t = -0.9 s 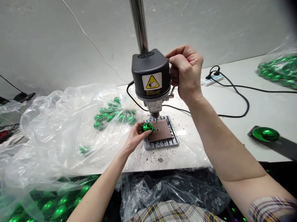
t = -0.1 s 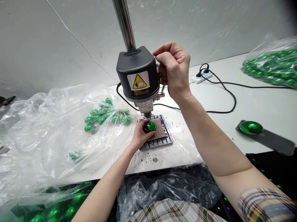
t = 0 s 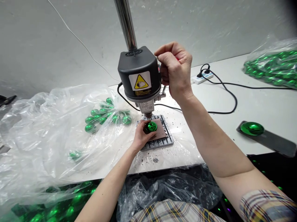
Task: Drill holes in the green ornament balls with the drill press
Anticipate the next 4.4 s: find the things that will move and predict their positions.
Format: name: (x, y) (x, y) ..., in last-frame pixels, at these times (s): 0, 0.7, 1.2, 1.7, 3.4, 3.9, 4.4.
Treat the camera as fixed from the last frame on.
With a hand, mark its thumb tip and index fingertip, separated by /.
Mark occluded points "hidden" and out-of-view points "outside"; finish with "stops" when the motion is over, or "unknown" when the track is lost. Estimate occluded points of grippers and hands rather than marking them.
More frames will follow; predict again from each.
shiny green ornament ball: (75, 155) (75, 155) (75, 155) (75, 155) (74, 164) (77, 153) (76, 143)
drill press feed lever with red knob: (165, 85) (171, 98) (168, 105) (166, 92) hidden hidden (165, 93)
left hand: (157, 131)/(152, 122) (157, 132)/(151, 122) (157, 131)/(152, 122) (155, 133)/(148, 125) (80, 168)/(80, 158) (83, 154)/(82, 154) (86, 140)/(82, 133)
right hand: (152, 50)/(157, 57) (166, 92)/(165, 95) (169, 109)/(165, 111) (165, 79)/(163, 81) unknown

